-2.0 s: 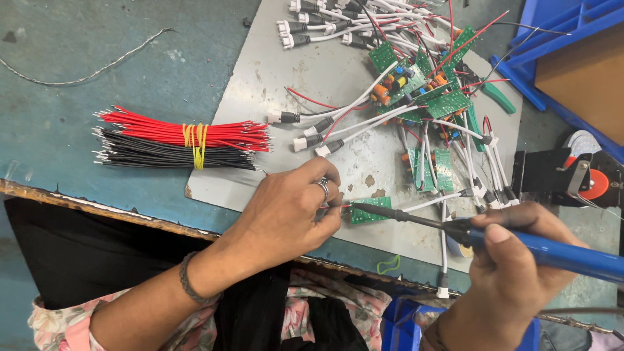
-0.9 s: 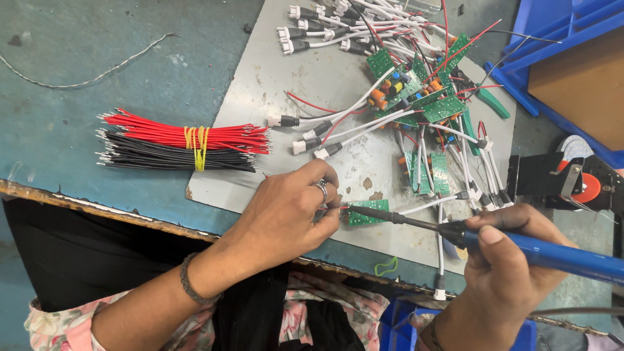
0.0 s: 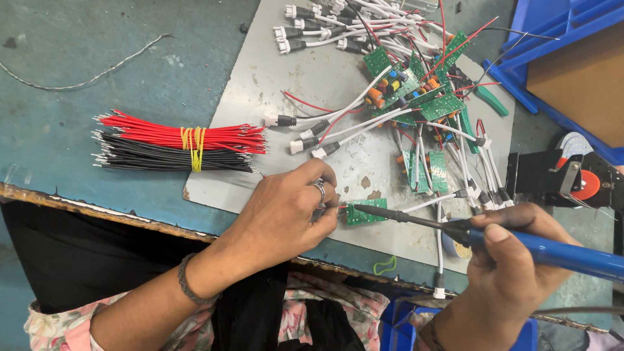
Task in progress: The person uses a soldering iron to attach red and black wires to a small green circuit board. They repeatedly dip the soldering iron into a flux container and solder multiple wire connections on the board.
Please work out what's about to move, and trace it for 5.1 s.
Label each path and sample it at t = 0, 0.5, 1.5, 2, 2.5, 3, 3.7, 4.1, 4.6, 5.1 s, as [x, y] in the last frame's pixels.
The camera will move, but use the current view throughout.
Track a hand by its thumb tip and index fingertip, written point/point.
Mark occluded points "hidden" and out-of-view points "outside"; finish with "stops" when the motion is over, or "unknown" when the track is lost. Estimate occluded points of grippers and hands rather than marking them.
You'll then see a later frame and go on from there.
blue soldering iron: [490, 237] [491, 237] [490, 239] [479, 237] [476, 241] [506, 266] [479, 247] stops
left hand: [332, 211]/[326, 209] [333, 211]/[326, 210] [333, 211]/[326, 208] [337, 213]/[331, 206] [338, 210]/[335, 201] [337, 210]/[332, 203] [332, 211]/[325, 207] stops
right hand: [501, 230]/[490, 228] [506, 233]/[496, 231] [512, 264]/[508, 242] [472, 260]/[489, 240] [480, 263]/[488, 238] [536, 276]/[519, 268] [487, 240]/[474, 234] [489, 243]/[481, 236] [484, 240]/[476, 234] [496, 240]/[485, 238]

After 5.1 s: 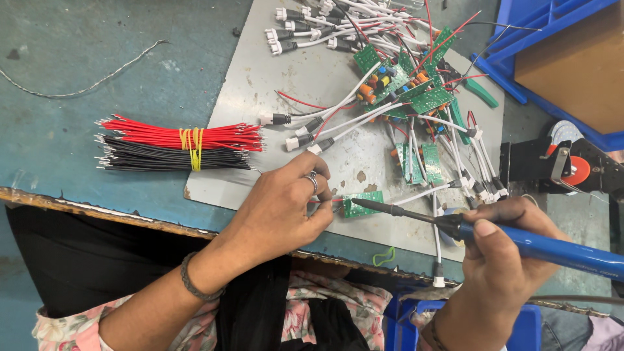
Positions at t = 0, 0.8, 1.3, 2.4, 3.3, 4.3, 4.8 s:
blue soldering iron: [478, 232] [477, 233] [481, 235] [479, 240] [475, 238] [464, 236] [464, 235]
green circuit board with white cable and red and black wires: [363, 204] [363, 205] [362, 205] [369, 206] [387, 208] stops
left hand: [327, 204]/[320, 201] [327, 205]/[320, 203] [327, 205]/[320, 203] [327, 204]/[321, 200] [330, 204]/[322, 198] [334, 215]/[333, 201] [331, 213]/[330, 204]
right hand: [491, 227]/[480, 225] [486, 228]/[480, 225] [495, 232]/[488, 230] [468, 275]/[490, 252] [467, 271]/[485, 246] [457, 269]/[470, 245] [458, 267]/[469, 243]

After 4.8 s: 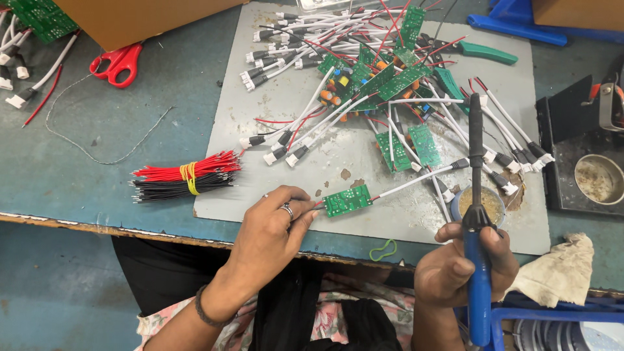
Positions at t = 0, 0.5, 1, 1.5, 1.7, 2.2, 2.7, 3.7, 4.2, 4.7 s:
blue soldering iron: [476, 222] [473, 222] [481, 228] hidden hidden hidden [484, 219] [505, 289] [475, 288] [404, 226]
green circuit board with white cable and red and black wires: [347, 201] [348, 199] [329, 198] [207, 140] [165, 120] [74, 77] stops
left hand: [312, 215]/[311, 208] [310, 215]/[308, 208] [299, 200]/[292, 197] outside outside [173, 174]/[161, 158] [188, 159]/[181, 150] [295, 70]/[288, 72] [302, 256]/[303, 246] [289, 255]/[298, 239]
right hand: [468, 263]/[491, 233] [463, 263]/[488, 230] [468, 269]/[499, 246] unknown

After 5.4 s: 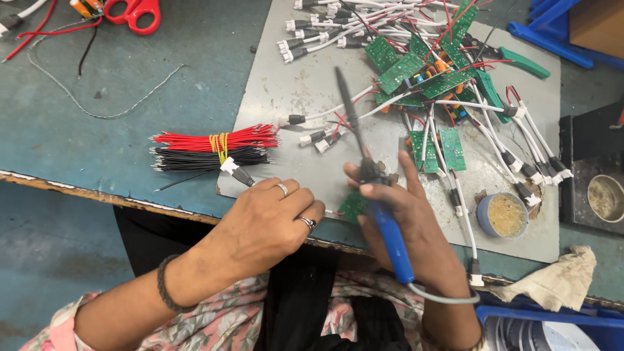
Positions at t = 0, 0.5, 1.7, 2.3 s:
blue soldering iron: [373, 180] [395, 181] [399, 183] [387, 192]
green circuit board with white cable and red wire: [355, 206] [361, 207] [366, 209] [359, 218]
left hand: [305, 226]/[313, 212] [304, 216]/[314, 199] [327, 214]/[325, 205] [345, 216]/[335, 210]
right hand: [362, 218]/[363, 192] [357, 223]/[385, 193] [361, 227]/[391, 195] [361, 223]/[381, 208]

